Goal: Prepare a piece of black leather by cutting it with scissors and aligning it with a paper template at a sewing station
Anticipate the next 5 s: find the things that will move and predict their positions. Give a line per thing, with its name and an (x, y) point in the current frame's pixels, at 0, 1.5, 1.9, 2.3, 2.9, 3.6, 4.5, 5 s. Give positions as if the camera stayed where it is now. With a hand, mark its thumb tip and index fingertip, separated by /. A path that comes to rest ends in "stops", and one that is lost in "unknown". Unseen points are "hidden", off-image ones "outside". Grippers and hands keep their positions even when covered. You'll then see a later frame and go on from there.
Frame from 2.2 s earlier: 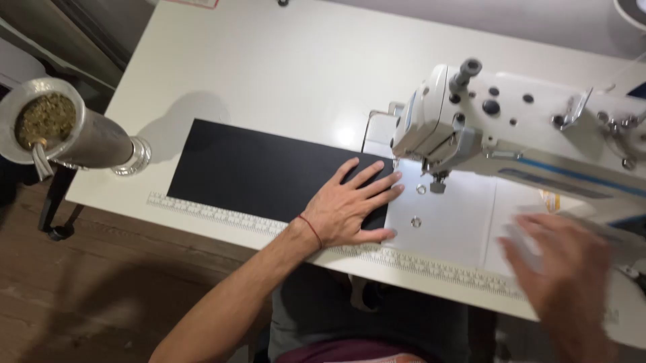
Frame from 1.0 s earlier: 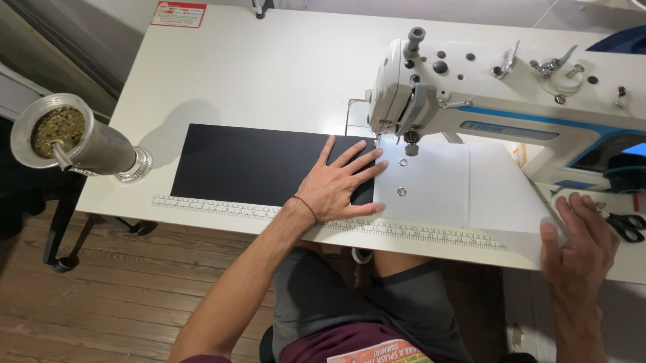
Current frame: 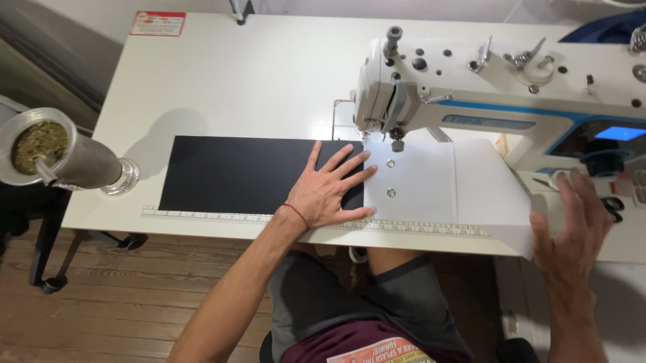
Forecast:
black and white sewn strip with eyelets: (286, 175) (276, 165) (277, 160) (275, 155) (274, 147) (273, 138) (276, 130) (276, 127)
left hand: (372, 214)/(378, 166) (361, 202)/(360, 149) (361, 197)/(359, 146) (360, 190)/(359, 140) (360, 181)/(360, 132) (360, 172)/(359, 123) (364, 174)/(364, 135) (361, 167)/(369, 125)
right hand: (535, 215)/(560, 180) (367, 185)/(378, 146) (372, 179)/(381, 144) (373, 174)/(383, 142) (370, 165)/(387, 151) (377, 150)/(402, 168) (389, 180)/(369, 161) (391, 177)/(371, 156)

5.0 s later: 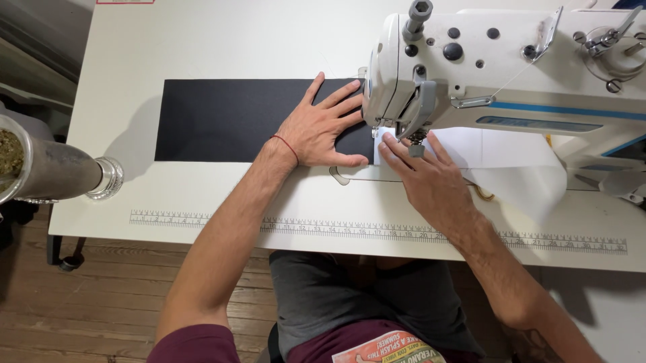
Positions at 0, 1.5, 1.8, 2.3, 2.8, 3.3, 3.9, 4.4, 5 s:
black and white sewn strip with eyelets: (270, 115) (270, 99) (271, 91) (275, 83) (275, 87) (265, 88) (328, 76) (256, 103) (229, 106)
gold-handled scissors: (485, 194) (485, 194) (485, 194) (485, 194) (485, 194) (494, 187) (506, 222) (325, 186) (304, 135)
left hand: (368, 160)/(378, 110) (370, 142)/(379, 101) (370, 137)/(371, 103) (367, 130)/(370, 94) (367, 131)/(373, 97) (362, 89)/(370, 45) (351, 12)/(333, 14) (246, 50)/(243, 53) (222, 76)/(225, 68)
right hand: (403, 170)/(380, 147) (425, 192)/(423, 163) (562, 203)/(580, 179) (563, 208)/(601, 183) (562, 209)/(582, 188) (492, 215)/(501, 215) (521, 264)/(539, 249) (350, 197)/(317, 219) (315, 145)/(302, 160)

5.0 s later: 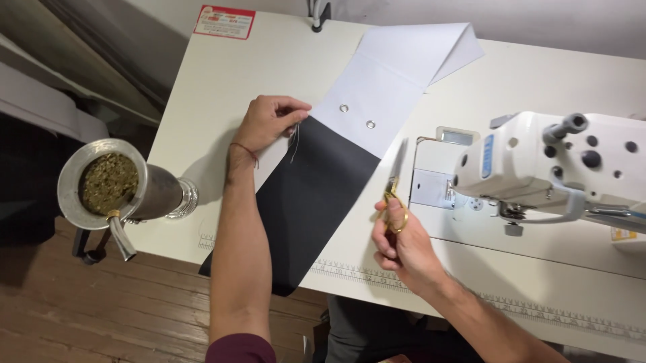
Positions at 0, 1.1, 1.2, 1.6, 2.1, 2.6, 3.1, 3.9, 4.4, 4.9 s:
black and white sewn strip with eyelets: (333, 156) (346, 153) (346, 153) (346, 153) (354, 172) (438, 360) outside outside outside hidden
gold-handled scissors: (393, 190) (307, 130) (311, 132) (386, 245) (575, 274) (594, 284) stops
left hand: (305, 114)/(308, 107) (297, 93)/(295, 87) (289, 89)/(287, 83) (258, 77)/(258, 63) (337, 140)/(300, 131) (372, 269)/(359, 221) outside outside outside outside
right hand: (396, 197)/(376, 207) (311, 124)/(297, 151) (315, 127)/(300, 152) (386, 288)/(389, 274) (570, 313)/(589, 288) outside/(469, 315) outside outside outside outside

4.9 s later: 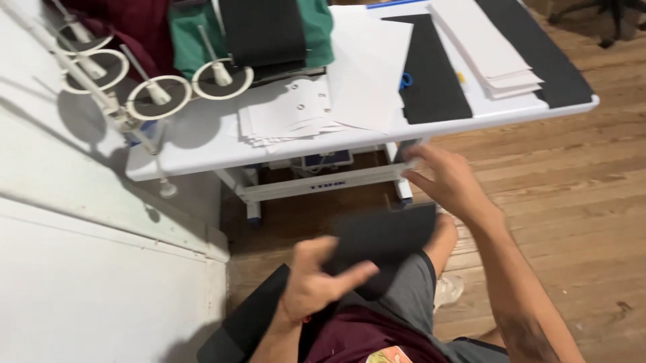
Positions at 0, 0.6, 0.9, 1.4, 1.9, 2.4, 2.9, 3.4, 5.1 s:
black and white sewn strip with eyelets: (384, 237) (274, 185) (289, 171) outside outside hidden hidden hidden hidden
plain white rectangular panel: (368, 73) (370, 65) (476, 51) outside outside hidden hidden hidden hidden
left hand: (374, 268)/(355, 265) (276, 214)/(273, 230) (285, 177)/(277, 196) (553, 264)/(565, 257) outside outside outside outside unknown
right hand: (405, 174)/(406, 156) (405, 102)/(402, 109) (613, 47)/(601, 39) outside outside unknown

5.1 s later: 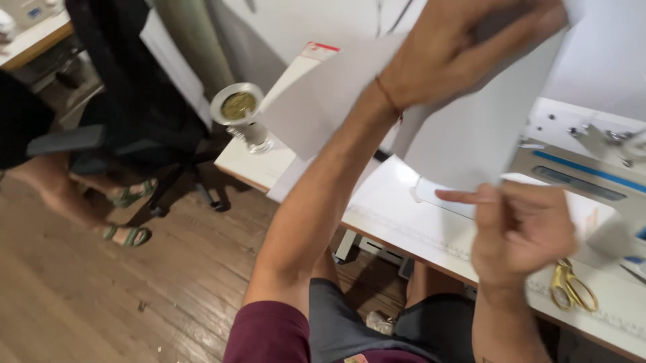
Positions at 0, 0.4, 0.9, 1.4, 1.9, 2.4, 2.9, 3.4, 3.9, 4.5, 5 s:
black and white sewn strip with eyelets: (298, 182) (389, 209) (394, 220) (371, 214) (378, 230) (376, 231) (379, 228) stops
plain white rectangular panel: (454, 131) (400, 176) (380, 182) (344, 162) (357, 171) (352, 172) (358, 172) stops
right hand: (486, 184)/(478, 206) (429, 221)/(430, 228) (404, 215)/(406, 213) (408, 217)/(402, 208) (426, 243)/(440, 256) (426, 246)/(442, 255) (434, 238)/(442, 250) (434, 234)/(446, 245) (435, 232)/(444, 244) (437, 236)/(433, 243) (437, 236)/(433, 243)

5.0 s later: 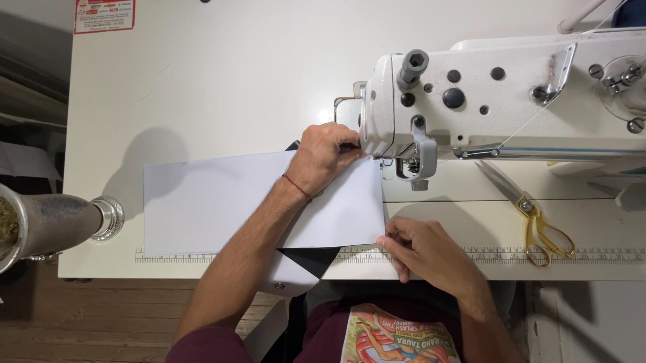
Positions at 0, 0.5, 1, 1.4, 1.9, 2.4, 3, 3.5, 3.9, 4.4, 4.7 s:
black and white sewn strip with eyelets: (315, 260) (314, 260) (313, 260) (313, 258) (258, 261) (245, 259) (238, 260) stops
left hand: (363, 152)/(365, 148) (363, 153)/(366, 148) (362, 153)/(366, 150) (362, 151)/(366, 148) (381, 250)/(380, 202) (346, 225)/(366, 202) (367, 250)/(378, 217) (366, 249)/(367, 229) (364, 247)/(368, 228) stops
right hand: (384, 240)/(383, 248) (385, 240)/(384, 247) (384, 240)/(385, 247) (385, 239)/(384, 247) (382, 239)/(383, 242) (385, 237)/(385, 243) (378, 241)/(387, 246) (524, 228)/(534, 222) (590, 246)/(632, 212) (591, 222)/(597, 202) (586, 222)/(595, 202)

